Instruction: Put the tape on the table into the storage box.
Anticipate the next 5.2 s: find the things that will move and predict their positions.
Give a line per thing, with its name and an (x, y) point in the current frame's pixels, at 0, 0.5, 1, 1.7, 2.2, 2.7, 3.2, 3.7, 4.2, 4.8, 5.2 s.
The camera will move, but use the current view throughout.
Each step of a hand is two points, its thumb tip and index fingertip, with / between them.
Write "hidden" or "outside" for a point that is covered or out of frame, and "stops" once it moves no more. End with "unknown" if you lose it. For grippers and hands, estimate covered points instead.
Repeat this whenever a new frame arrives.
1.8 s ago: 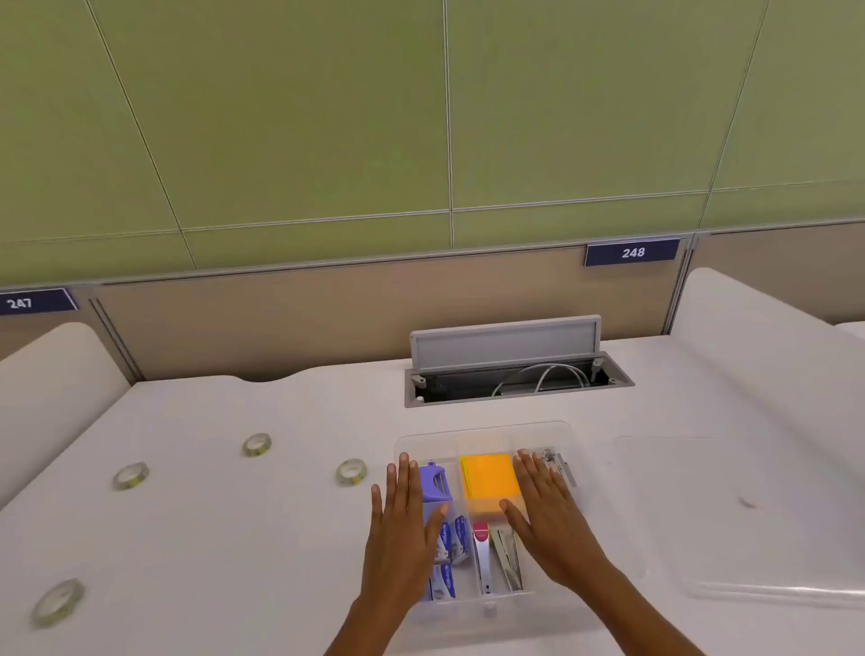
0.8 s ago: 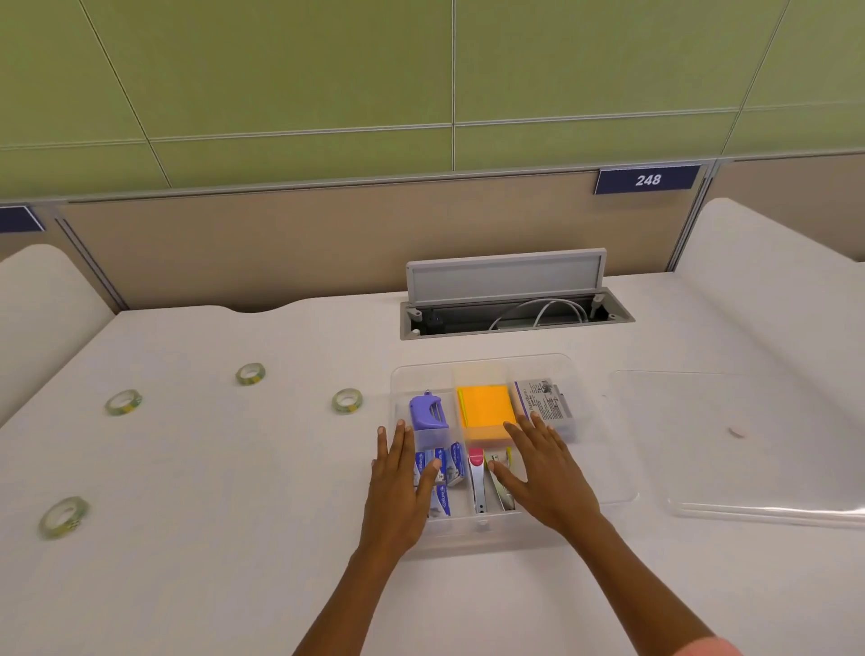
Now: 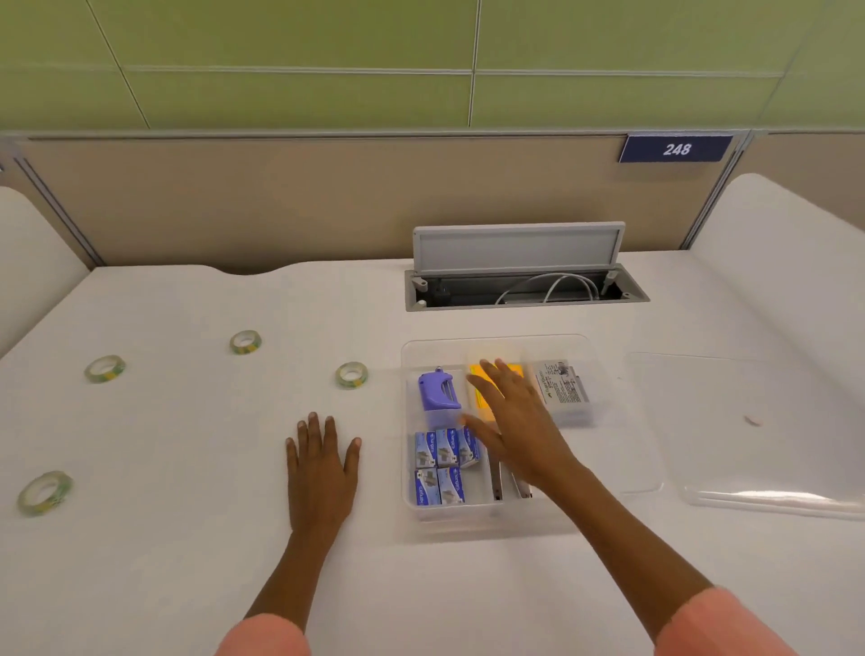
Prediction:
clear tape roll: (351, 375) (351, 375) (349, 372) (583, 437) (571, 441) (572, 434) (562, 440) stops
clear tape roll: (245, 341) (245, 341) (245, 341) (245, 341) (245, 341) (245, 341) (245, 341) (245, 341) (258, 356) (401, 365) (577, 439)
left hand: (354, 441)/(325, 422) (346, 432)/(316, 416) (344, 436)/(318, 411) (350, 449)/(319, 427) (351, 449)/(321, 425) (351, 447)/(320, 423) (281, 456)/(258, 430) (242, 447)/(205, 428) (245, 435)/(208, 417) (251, 449)/(217, 425) (305, 463)/(266, 448)
right hand: (460, 413)/(468, 371) (361, 391)/(361, 373) (341, 380)/(349, 357) (572, 457)/(585, 424) (566, 457)/(577, 425) (567, 441)/(568, 413) (411, 397)/(404, 374) (274, 386)/(268, 353) (261, 368)/(268, 350) (398, 388)/(402, 343) (574, 461)/(585, 421)

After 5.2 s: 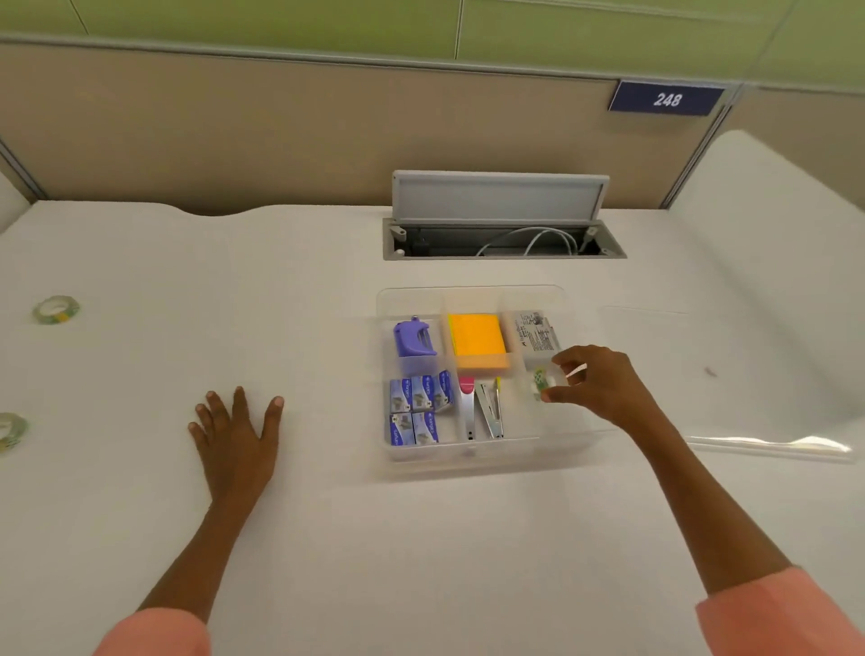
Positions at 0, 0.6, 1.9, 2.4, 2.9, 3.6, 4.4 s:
clear tape roll: (546, 381) (535, 408) (554, 417) stops
clear tape roll: (55, 310) (55, 310) (55, 310) (55, 310) (55, 310) (100, 337) (374, 333)
clear tape roll: (8, 431) (8, 431) (8, 431) (8, 431) (8, 431) (22, 418) (188, 371)
left hand: (276, 405)/(235, 391) (420, 417)/(375, 369) (205, 466)/(153, 440) (20, 470)/outside (28, 433)/(0, 417) (34, 428)/(1, 415) (202, 387)/(193, 377)
right hand: (542, 403)/(555, 366) (532, 434)/(541, 400) (320, 385)/(315, 362) (152, 421)/(139, 392) (90, 343)/(77, 311) (90, 354)/(109, 330) (362, 358)/(371, 313)

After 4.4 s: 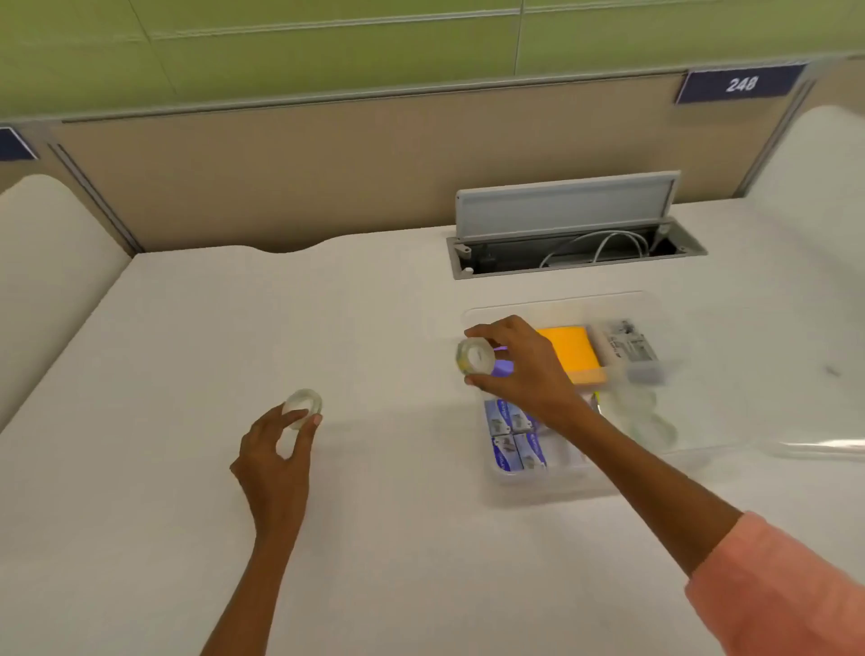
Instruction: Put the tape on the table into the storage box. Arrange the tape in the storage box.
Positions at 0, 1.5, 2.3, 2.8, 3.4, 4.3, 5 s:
clear tape roll: (635, 400) hidden hidden (652, 392) hidden hidden (653, 395)
clear tape roll: (474, 357) (681, 393) (681, 393) (681, 393) (672, 395) stops
clear tape roll: (301, 407) (686, 428) hidden hidden hidden hidden hidden
left hand: (316, 422)/(305, 413) (686, 430)/(679, 415) (688, 423)/(671, 407) (664, 410)/(654, 405) (657, 412)/(645, 406) (661, 414)/(648, 420) (661, 415)/(643, 402)
right hand: (466, 384)/(469, 337) (714, 393)/(703, 365) (707, 393)/(694, 370) (682, 410)/(664, 404) (687, 413)/(681, 415) stops

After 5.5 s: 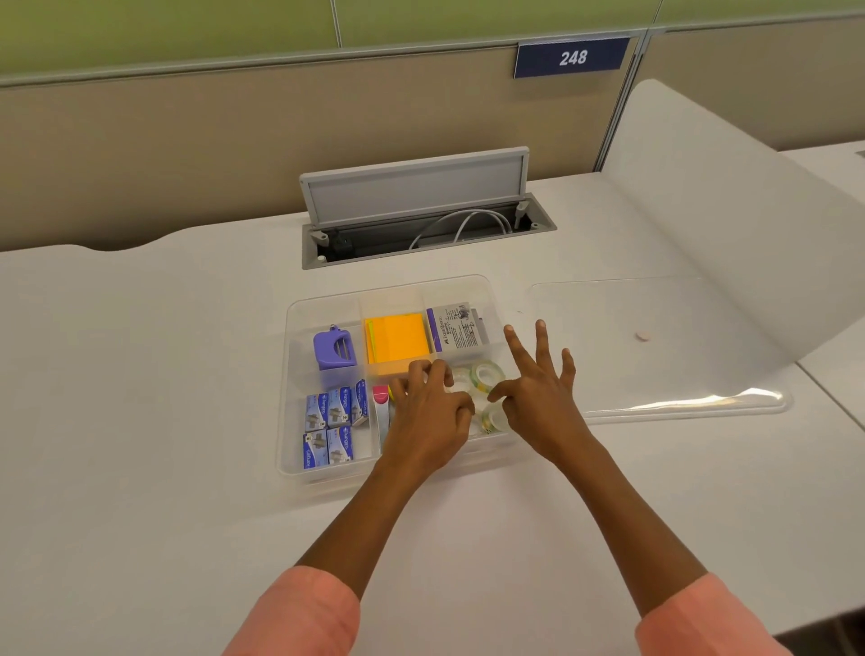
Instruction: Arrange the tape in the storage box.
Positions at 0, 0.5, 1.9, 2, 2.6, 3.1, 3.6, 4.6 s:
left hand: (465, 401)/(465, 407) (468, 397)/(474, 388) (467, 398)/(469, 374) (469, 398)/(470, 361) (467, 399)/(459, 394) (465, 397)/(457, 375) (454, 388)/(455, 376) (450, 372)/(446, 350)
right hand: (502, 400)/(486, 398) (496, 410)/(490, 401) (473, 383)/(484, 370) (470, 386)/(481, 376) (483, 391)/(490, 384) (483, 389)/(474, 384) (519, 355)/(510, 337) (578, 363)/(581, 345)

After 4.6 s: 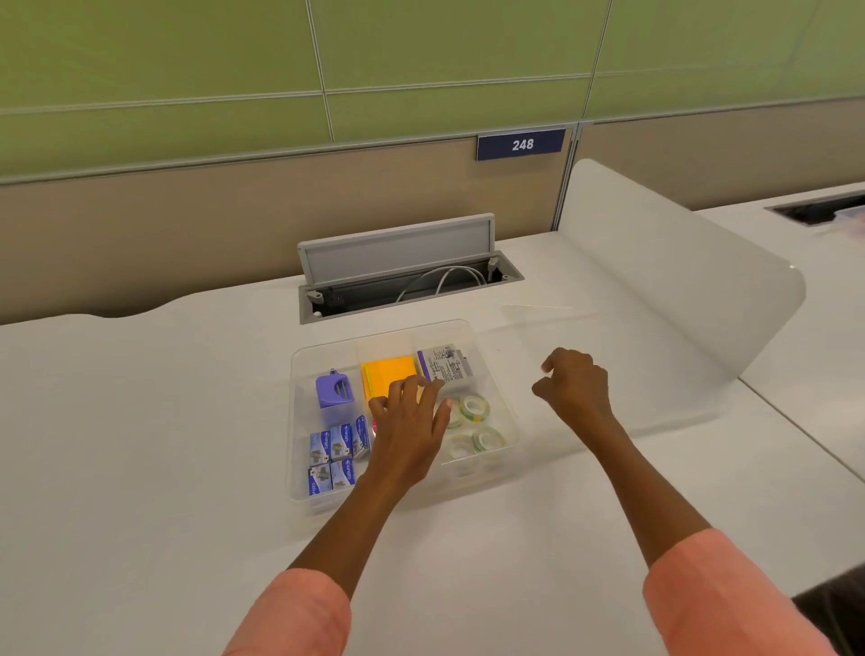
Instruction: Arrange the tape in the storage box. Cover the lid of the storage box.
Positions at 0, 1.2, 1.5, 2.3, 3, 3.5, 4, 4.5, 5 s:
clear plastic box lid: (608, 365) (349, 251) (379, 325) (389, 390) (392, 398) (398, 397) (401, 404) (401, 402) (394, 394)
left hand: (441, 398)/(437, 381) (227, 352)/(243, 347) (275, 406)/(273, 406) (292, 471)/(288, 473) (288, 466)/(258, 449) (337, 372)/(313, 342) (352, 367)/(327, 339) (356, 364)/(327, 340) (352, 388)/(319, 363)
right hand: (551, 384)/(551, 369) (448, 307)/(467, 302) (474, 361)/(492, 351) (505, 404)/(511, 402) (502, 400)/(519, 388) (439, 352)/(455, 319) (429, 349)/(446, 315) (425, 350)/(446, 317) (422, 384)/(437, 351)

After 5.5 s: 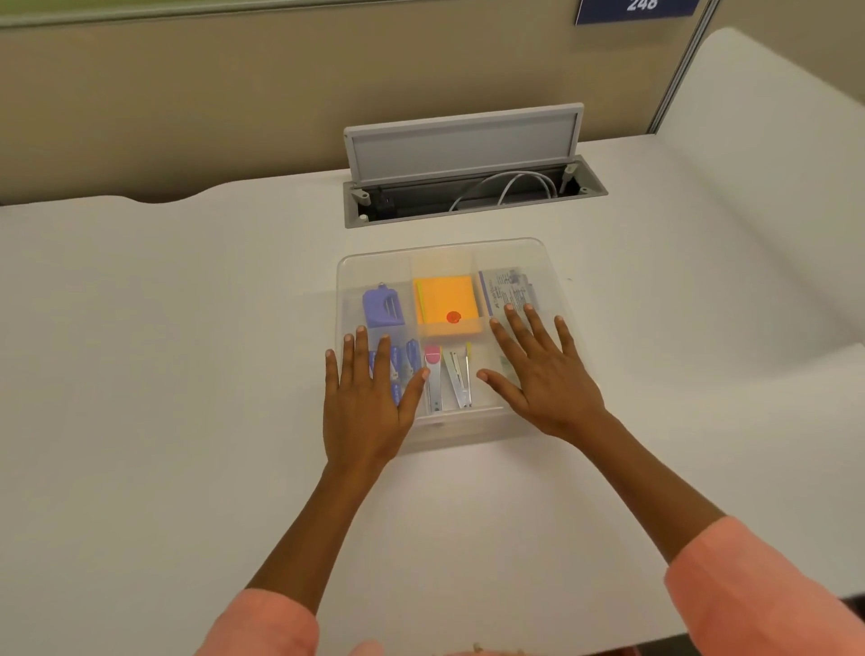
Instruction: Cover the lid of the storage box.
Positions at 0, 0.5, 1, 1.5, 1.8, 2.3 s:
left hand: (423, 378)/(381, 333) (413, 364)/(378, 326) (409, 362)/(347, 314) (404, 359)/(343, 316) (352, 357)/(318, 346) (357, 361)/(335, 338)
right hand: (487, 373)/(496, 314) (497, 347)/(509, 305) (502, 340)/(552, 293) (505, 337)/(548, 287) (534, 330)/(575, 299) (531, 327)/(570, 296)

